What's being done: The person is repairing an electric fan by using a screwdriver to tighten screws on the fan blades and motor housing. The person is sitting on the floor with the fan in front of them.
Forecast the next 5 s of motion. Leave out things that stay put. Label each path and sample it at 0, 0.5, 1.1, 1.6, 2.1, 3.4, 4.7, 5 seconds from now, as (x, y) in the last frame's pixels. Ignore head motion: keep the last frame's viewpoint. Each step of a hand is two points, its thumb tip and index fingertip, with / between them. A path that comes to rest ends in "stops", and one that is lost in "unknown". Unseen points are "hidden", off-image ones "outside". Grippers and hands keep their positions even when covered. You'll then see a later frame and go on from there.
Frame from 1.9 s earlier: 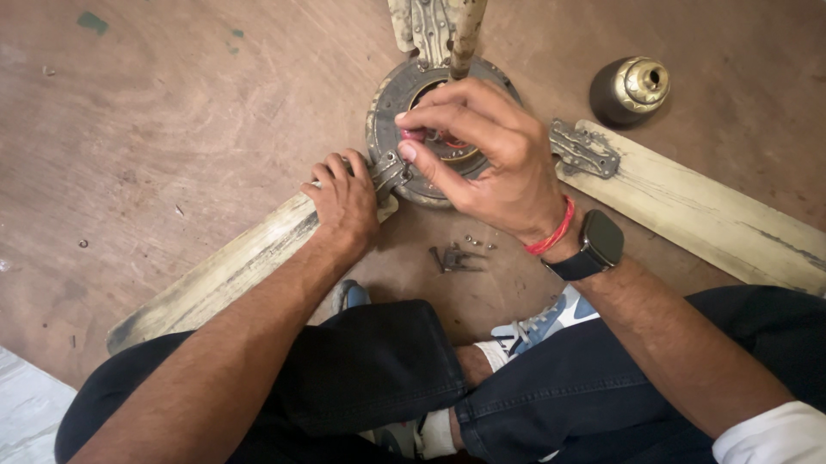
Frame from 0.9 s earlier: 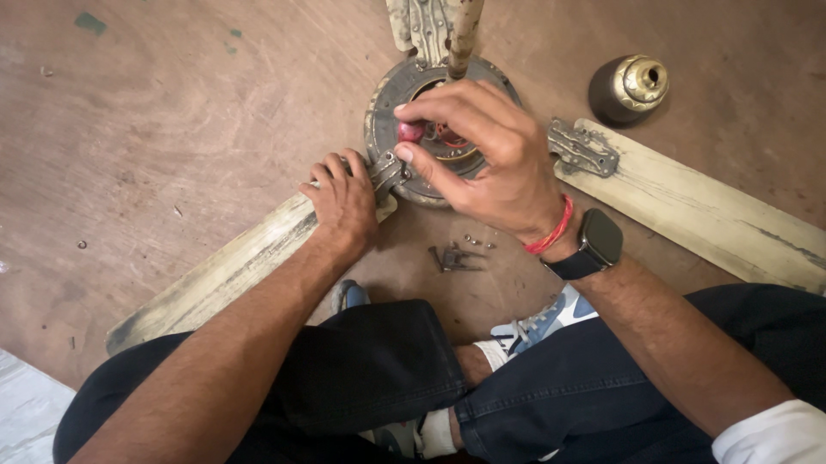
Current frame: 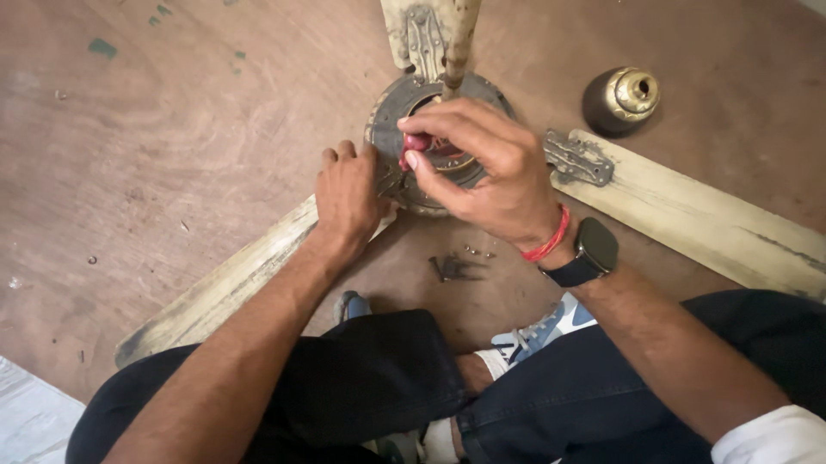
red-handled screwdriver: (412, 150) (418, 153) (451, 127) (490, 149) (476, 152) (388, 147) (409, 152) (410, 154)
fan motor with downrod: (439, 143) (439, 143) (439, 143) (439, 143) (439, 143) (420, 170) (430, 142) (435, 139)
cream fan blade: (252, 277) (255, 268) (255, 268) (255, 268) (255, 268) (192, 320) (218, 285) (221, 282)
left hand: (386, 210)/(370, 161) (399, 195)/(401, 181) (414, 207)/(420, 203) (412, 245)/(418, 247) (411, 244)/(418, 242) (366, 281)/(331, 183) (363, 237)/(360, 171) (363, 231)/(360, 167)
right hand: (413, 152)/(405, 124) (424, 155)/(410, 125) (461, 115)/(454, 72) (494, 138)/(490, 103) (481, 145)/(476, 112) (407, 131)/(402, 104) (416, 128)/(412, 108) (415, 138)/(410, 118)

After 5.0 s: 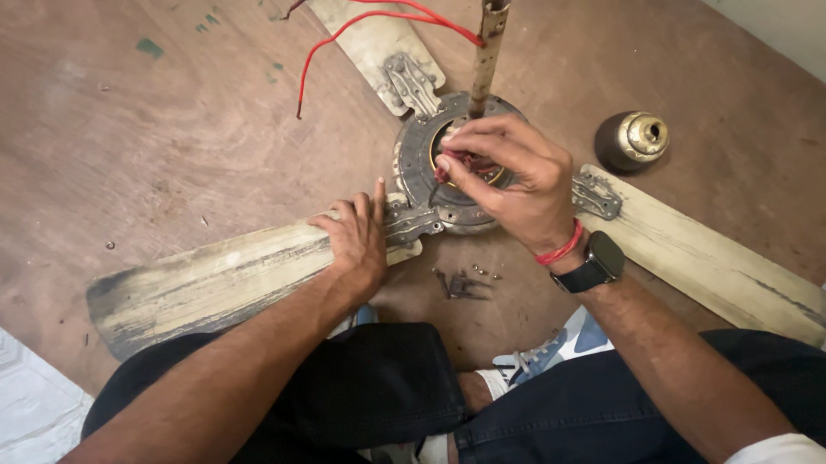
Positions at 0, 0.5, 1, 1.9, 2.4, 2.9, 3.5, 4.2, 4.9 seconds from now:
red-handled screwdriver: (443, 173) (441, 176) (442, 174) (447, 172) (453, 167) (454, 163) (466, 161) (456, 223) (456, 218)
fan motor with downrod: (465, 162) (465, 162) (465, 162) (465, 162) (465, 162) (465, 162) (465, 162) (480, 153) (476, 149)
cream fan blade: (252, 275) (252, 273) (252, 271) (253, 271) (252, 272) (255, 272) (263, 270) (278, 273) (279, 269)
left hand: (373, 241)/(377, 180) (375, 255)/(375, 183) (384, 256)/(376, 182) (371, 243)/(376, 178) (374, 250)/(376, 179) (375, 250)/(377, 182) (377, 254)/(376, 175) (408, 212)/(412, 204) (422, 210)/(420, 195)
right hand: (448, 159)/(448, 140) (445, 161)/(447, 143) (446, 159)/(448, 141) (449, 155)/(453, 138) (452, 148)/(463, 128) (453, 144)/(461, 120) (468, 153)/(452, 151) (441, 230)/(436, 195) (433, 227)/(435, 194)

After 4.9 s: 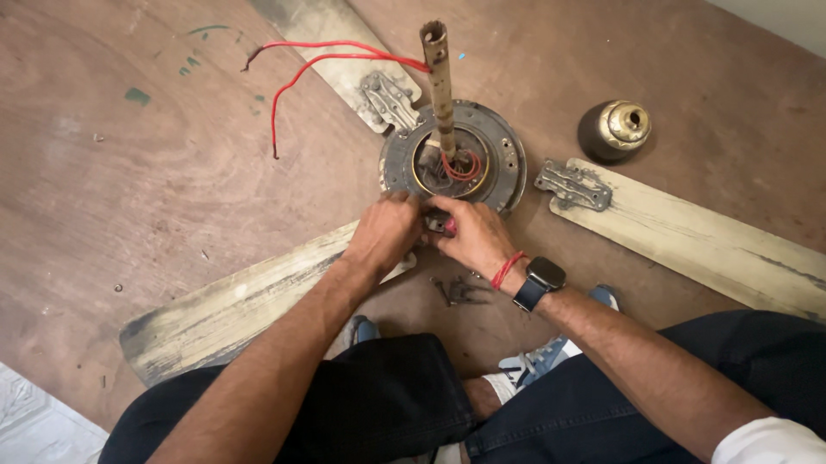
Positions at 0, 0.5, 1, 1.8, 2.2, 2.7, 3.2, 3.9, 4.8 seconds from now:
left hand: (418, 221)/(414, 207) (411, 224)/(409, 205) (412, 235)/(414, 212) (406, 221)/(411, 199) (408, 219)/(413, 203) (409, 225)/(417, 206) (410, 219)/(412, 201) (403, 223)/(415, 205) (399, 245)/(388, 195)

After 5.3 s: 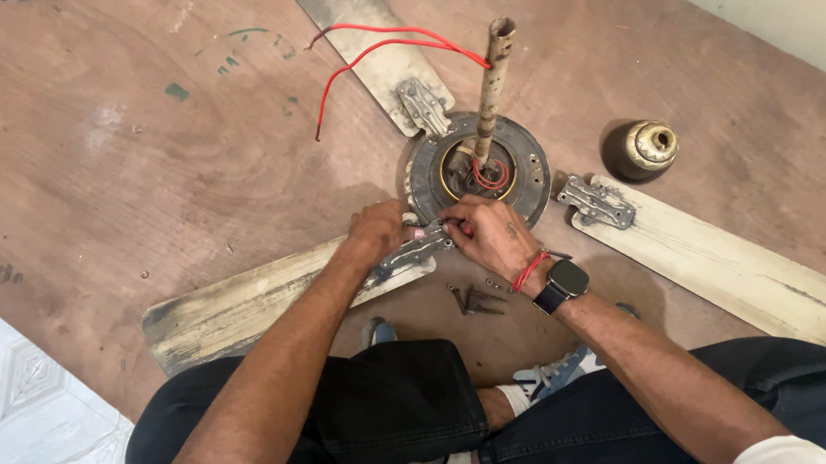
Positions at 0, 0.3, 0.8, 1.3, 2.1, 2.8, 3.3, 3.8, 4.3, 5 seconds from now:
red-handled screwdriver: (470, 229) (497, 233) (495, 235) (504, 236) (508, 235) (503, 238) (503, 237) (502, 235) (506, 235) (501, 238)
cream fan blade: (287, 295) (284, 294) (283, 297) (284, 296) (283, 294) (284, 295) (282, 295) (280, 295) (272, 292) (275, 282)

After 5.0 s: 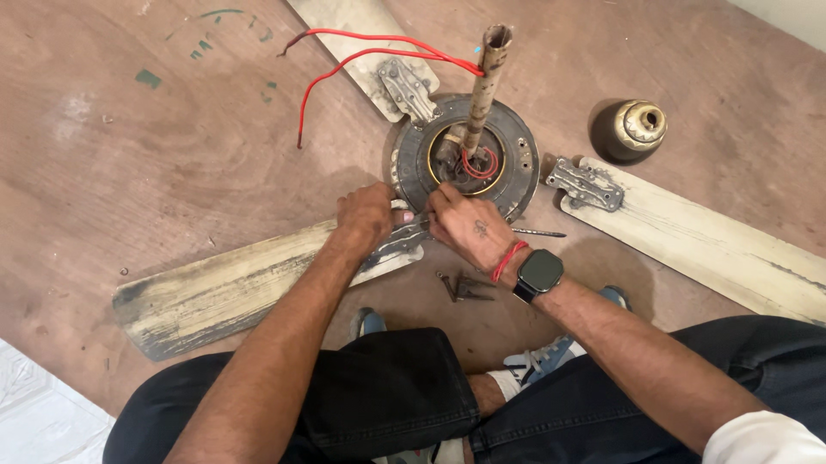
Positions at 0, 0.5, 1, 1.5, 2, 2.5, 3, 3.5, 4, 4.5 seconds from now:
red-handled screwdriver: (494, 227) (449, 216) (456, 219) stops
left hand: (412, 219)/(391, 208) (404, 207)/(421, 195) (414, 209)/(417, 205) (424, 212)/(421, 210) (422, 209)/(424, 194) (421, 198)/(420, 179) (414, 199)/(417, 198) (426, 204)/(426, 188) (421, 203)/(419, 193) (417, 203)/(422, 196)

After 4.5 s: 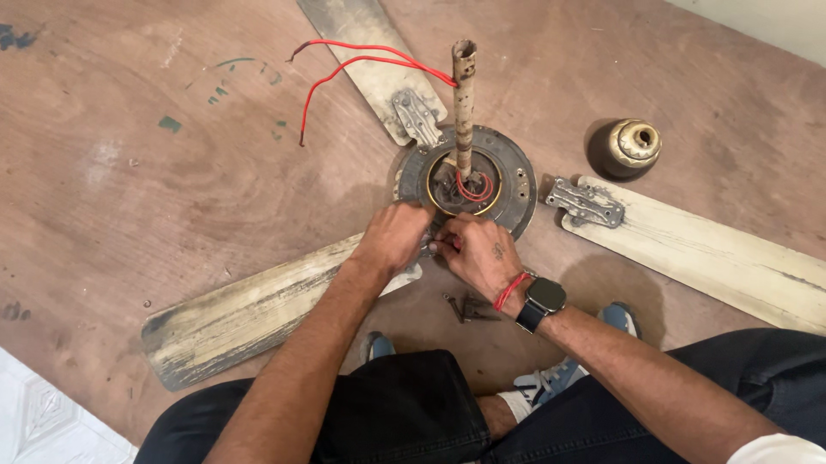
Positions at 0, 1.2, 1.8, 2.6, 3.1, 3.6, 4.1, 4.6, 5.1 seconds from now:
red-handled screwdriver: (453, 244) (471, 235) (522, 215) (528, 231) (519, 236) (523, 220) (514, 234) (484, 261) (522, 222)
fan motor with downrod: (465, 183) (465, 186) (465, 186) (462, 202) (454, 203) (450, 201) (442, 210) (421, 214) (422, 216)
cream fan blade: (276, 302) (286, 302) (281, 308) (226, 320) stops
left hand: (415, 230)/(420, 223) (450, 288)/(449, 285) (418, 280)/(406, 218) (439, 208)/(423, 154) (469, 189)/(458, 159) (454, 178)/(450, 149) (438, 188)/(437, 165) (427, 185)/(422, 164) (431, 180)/(417, 167)
right hand: (437, 247)/(443, 240) (455, 243)/(453, 235) (499, 227)/(498, 214) (513, 237)/(520, 237) (497, 246)/(509, 242) (509, 225)/(534, 207) (490, 240)/(510, 252) (462, 271)/(467, 286) (510, 233)/(512, 225)

